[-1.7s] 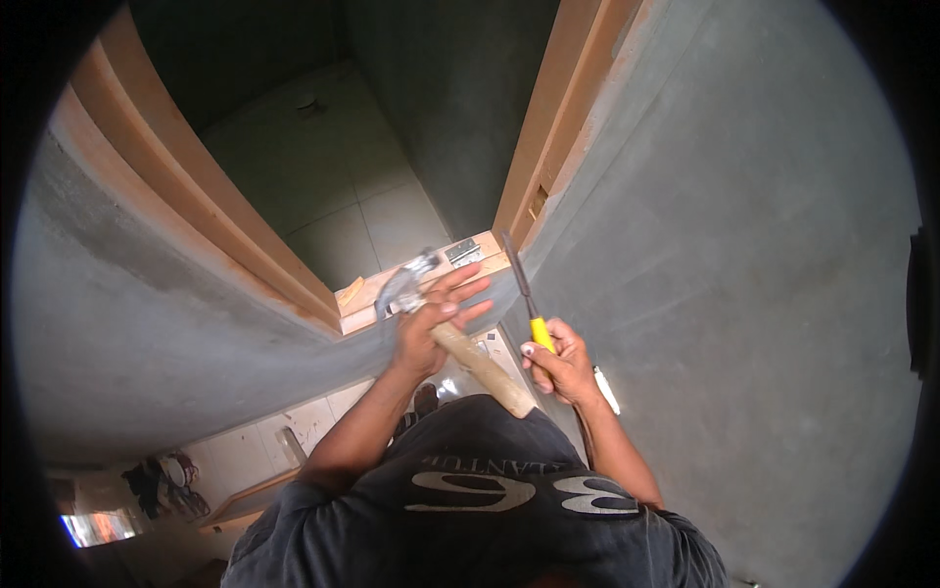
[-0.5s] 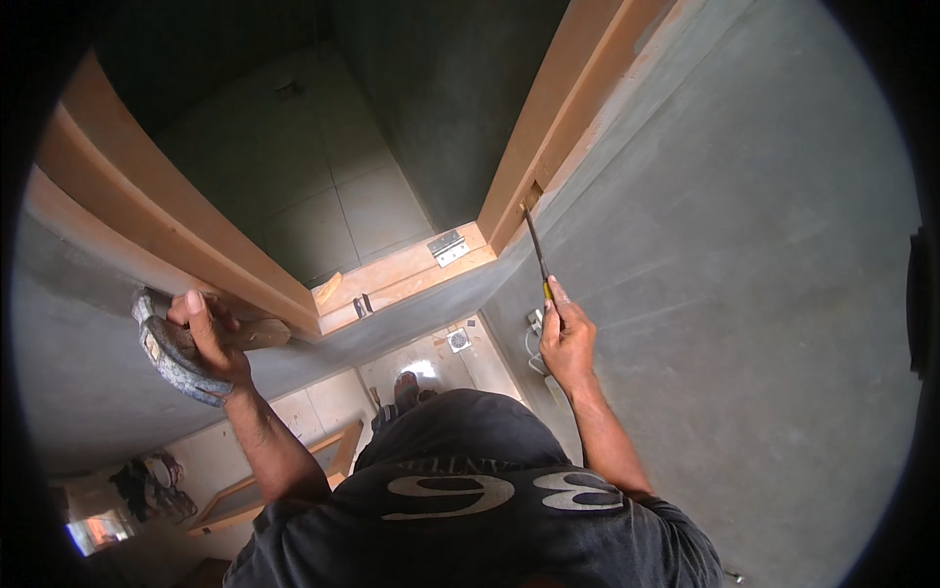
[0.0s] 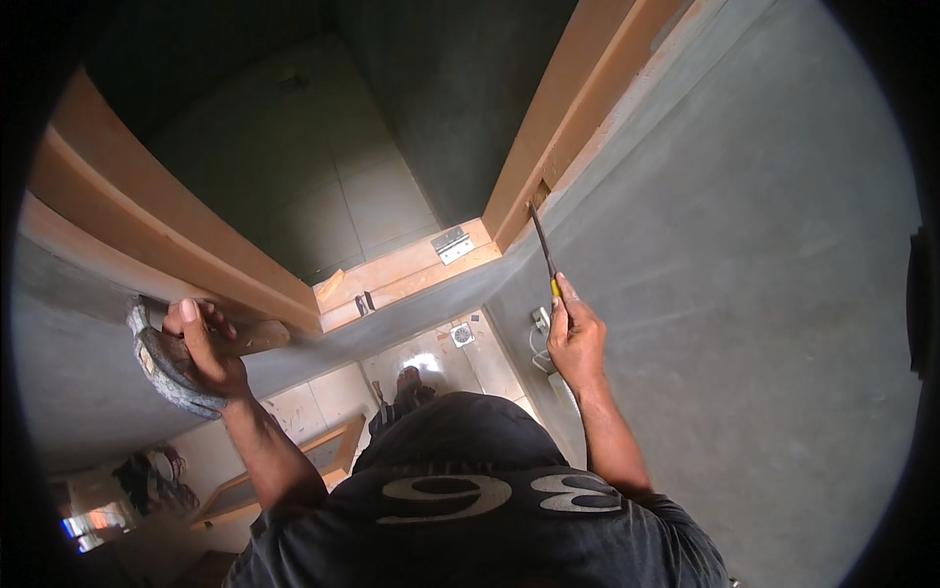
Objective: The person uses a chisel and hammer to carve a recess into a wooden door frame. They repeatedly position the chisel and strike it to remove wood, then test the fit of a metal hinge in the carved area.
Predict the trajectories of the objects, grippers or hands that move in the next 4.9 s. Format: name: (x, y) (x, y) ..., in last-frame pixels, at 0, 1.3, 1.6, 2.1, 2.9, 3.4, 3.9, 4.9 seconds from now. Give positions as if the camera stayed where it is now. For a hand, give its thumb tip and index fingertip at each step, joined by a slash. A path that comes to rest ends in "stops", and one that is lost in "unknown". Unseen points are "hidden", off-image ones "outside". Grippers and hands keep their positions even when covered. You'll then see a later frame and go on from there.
claw hammer with wooden handle: (195, 350) (213, 361) (244, 293) (242, 291) (386, 317) (465, 323) (484, 325) (509, 300)
yellow-handled chisel: (552, 275) (553, 269) (560, 243) (547, 248) (486, 319) (463, 325) (437, 332) (421, 327)
left hand: (186, 308)/(202, 308) (222, 299)/(226, 310) (240, 257)/(247, 280) (231, 259)/(243, 290) (401, 299)/(398, 317) (475, 341)/(448, 337) (417, 320)/(436, 303) (382, 300)/(404, 283)
right hand: (561, 303)/(562, 275) (580, 303)/(580, 283) (577, 282)/(579, 271) (555, 285)/(558, 270) (477, 350)/(457, 317) (461, 360)/(449, 338) (455, 375)/(453, 310) (461, 367)/(452, 340)

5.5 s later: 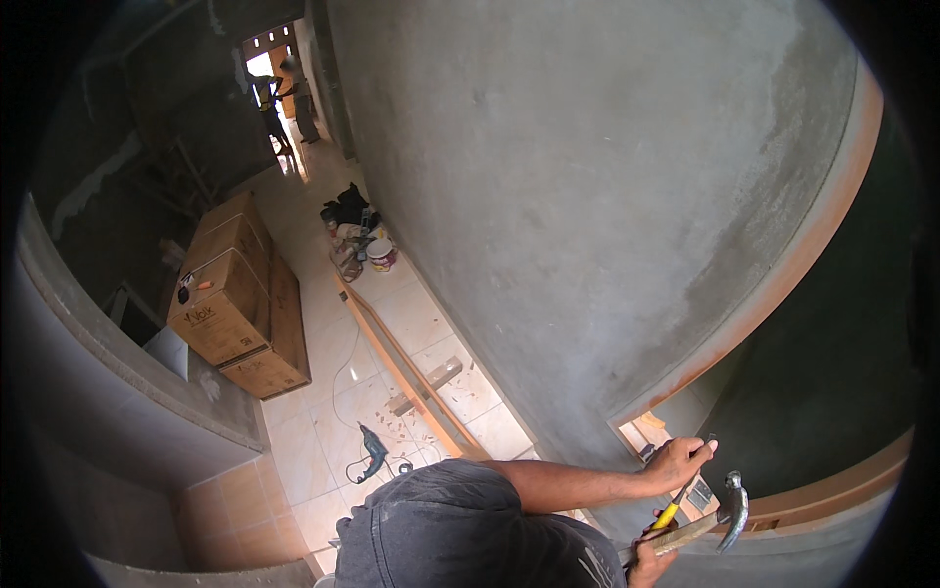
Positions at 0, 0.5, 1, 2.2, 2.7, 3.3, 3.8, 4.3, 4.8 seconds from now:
claw hammer with wooden handle: (702, 526) (694, 528) (693, 542) outside outside (649, 539) (640, 447) (621, 457) (623, 454)
yellow-handled chisel: (680, 495) (674, 499) (690, 490) (711, 495) (713, 492) (717, 485) stops
left hand: (716, 441)/(700, 464) (709, 428)/(693, 460) (710, 471)/(715, 481) (738, 506)/(727, 514) (737, 506)/(727, 512) (738, 504)/(727, 507) (742, 504)/(733, 504) stops
right hand: (645, 536)/(660, 524) (638, 541)/(658, 518) (640, 548)/(655, 539) (595, 587)/outside outside/(605, 587) (629, 548)/(637, 553) (628, 474)/(637, 469) (618, 486)/(628, 478) (615, 483)/(625, 474)

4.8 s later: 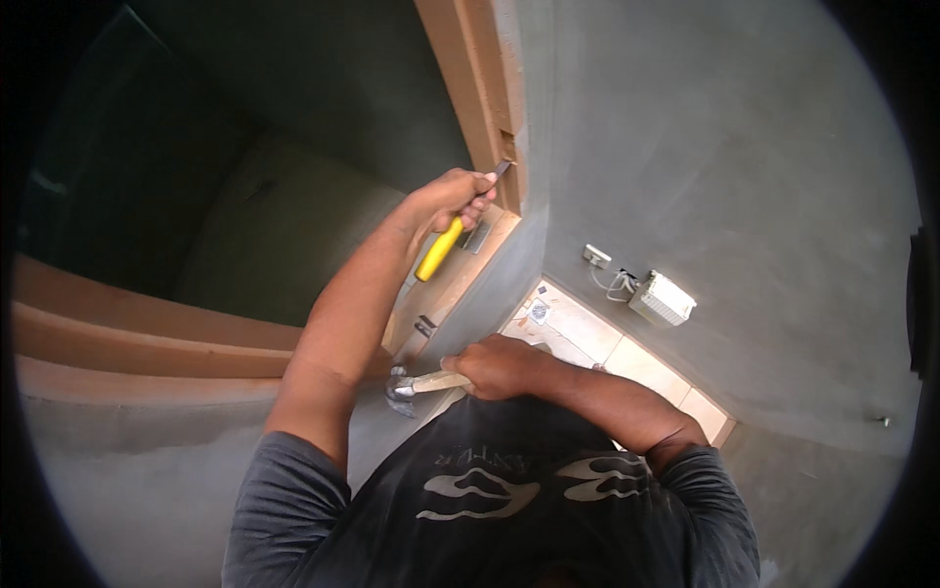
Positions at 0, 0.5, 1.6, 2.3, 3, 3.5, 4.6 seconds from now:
claw hammer with wooden handle: (432, 382) (437, 364) (592, 343) (468, 324) (433, 420) (475, 357) (440, 321)
yellow-handled chisel: (461, 220) (460, 222) (441, 307) (471, 338) (417, 409) (462, 315) (445, 285)
metal door hinge: (474, 237) (474, 237) (474, 237) (474, 237) (474, 219) (483, 215) (502, 197)
left hand: (494, 177)/(489, 194) (492, 178)/(486, 194) (446, 265)/(446, 262) (453, 304)/(469, 310) (435, 384)/(450, 402) (496, 318)/(491, 331) (467, 295)/(473, 306)
right hand: (469, 382)/(457, 368) (476, 364)/(460, 349) (597, 360)/(599, 355) (503, 287)/(493, 284) (472, 232)/(485, 204) (478, 218)/(478, 208) (511, 203)/(508, 191)

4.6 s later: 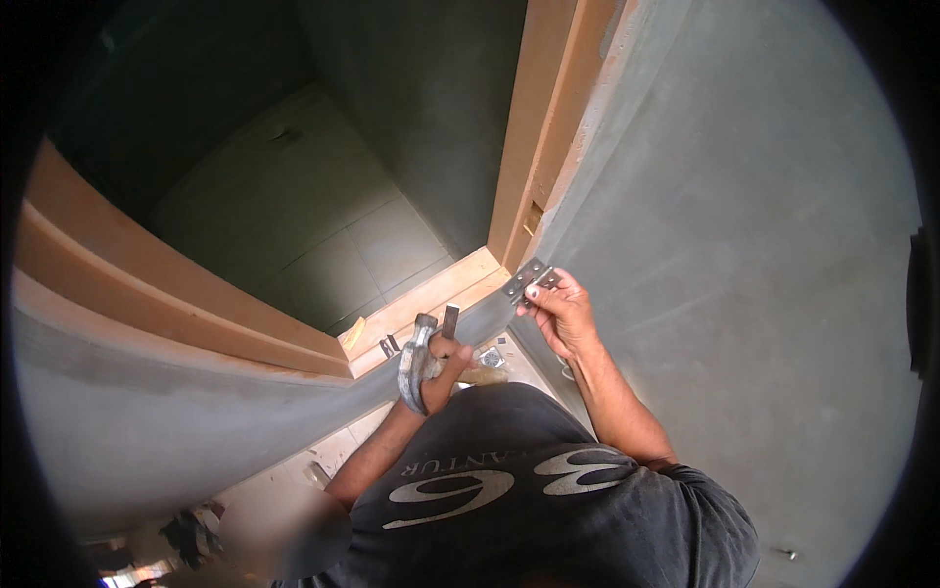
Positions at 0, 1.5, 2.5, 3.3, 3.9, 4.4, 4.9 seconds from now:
claw hammer with wooden handle: (432, 366) (428, 341) (424, 340) (425, 339) (429, 336) (425, 342) (369, 400)
yellow-handled chisel: (446, 335) (455, 310) (447, 308) (449, 306) (455, 304) (443, 313) (368, 375)
metal door hinge: (530, 282) (560, 253) (562, 254) (562, 254) (581, 307) (517, 315) (447, 297)
left hand: (465, 353)/(464, 362) (468, 335)/(473, 330) (462, 330)/(466, 324) (463, 330)/(465, 325) (465, 329)/(469, 325) (458, 330)/(466, 327) (373, 376)/(385, 374)
right hand: (532, 287)/(532, 274) (552, 245)/(561, 252) (555, 247)/(565, 260) (552, 246)/(563, 260) (574, 301)/(574, 299) (509, 320)/(525, 306) (447, 307)/(441, 292)

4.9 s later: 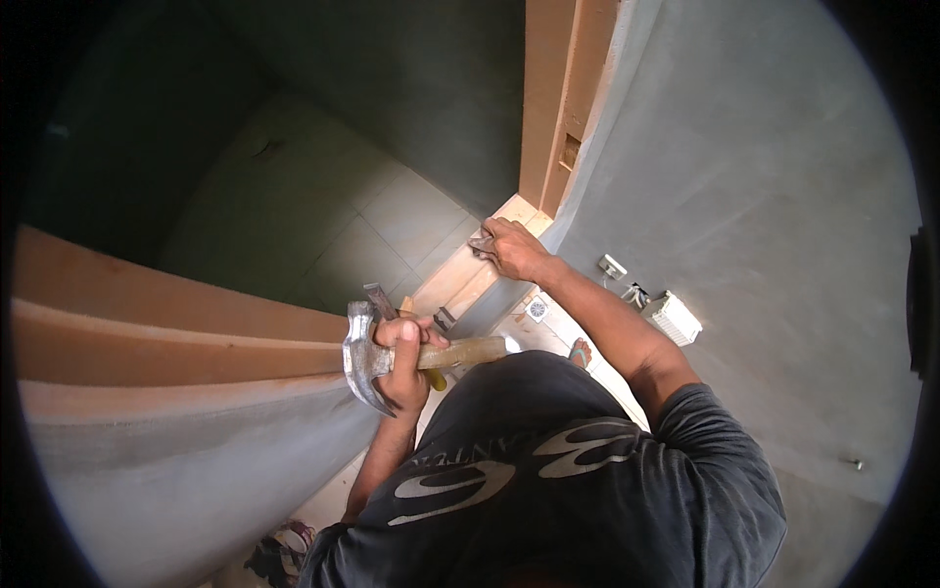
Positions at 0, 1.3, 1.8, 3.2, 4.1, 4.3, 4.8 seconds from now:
claw hammer with wooden handle: (408, 357) (608, 326) (630, 314) (336, 414) stops
yellow-handled chisel: (402, 329) (600, 298) (604, 289) (615, 147) (615, 153) (613, 148) (607, 147)
left hand: (407, 328)/(421, 326) (589, 287)/(596, 310) (606, 268)/(615, 297) (315, 399)/(336, 390) (316, 395)/(334, 377) (315, 402)/(334, 378) (314, 402)/(333, 377)
right hand: (485, 257)/(476, 243) (603, 294)/(595, 322) (612, 323)/(594, 332) (646, 148)/(632, 139) (639, 147)/(628, 146) (638, 145)/(630, 145) (632, 142)/(627, 146)

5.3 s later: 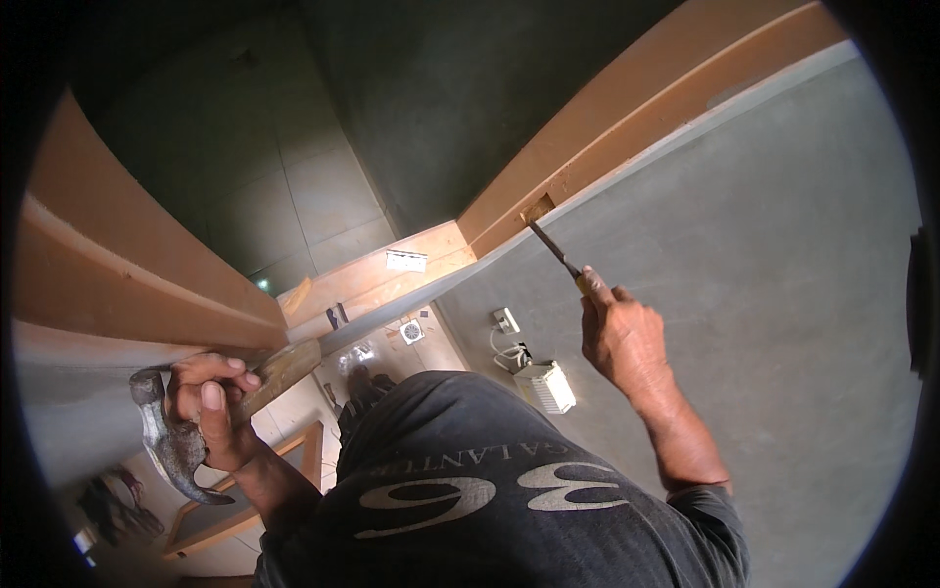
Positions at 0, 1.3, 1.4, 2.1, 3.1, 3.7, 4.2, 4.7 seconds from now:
claw hammer with wooden handle: (225, 412) (519, 307) (518, 306) (509, 313) (512, 299) stops
yellow-handled chisel: (577, 275) (537, 291) (536, 290) (537, 288) stops
left hand: (207, 392)/(226, 364) (546, 300)/(541, 299) (546, 300)/(541, 300) (538, 302)/(536, 286) (541, 293)/(537, 285) (545, 291)/(537, 289) (546, 289)/(533, 286) (545, 291)/(536, 276)
right hand: (592, 307)/(591, 271) (538, 328)/(543, 300) (539, 327)/(543, 300) (541, 326)/(548, 297) (541, 317)/(547, 289) (540, 310)/(544, 283) (539, 307)/(538, 285) (545, 309)/(549, 285)

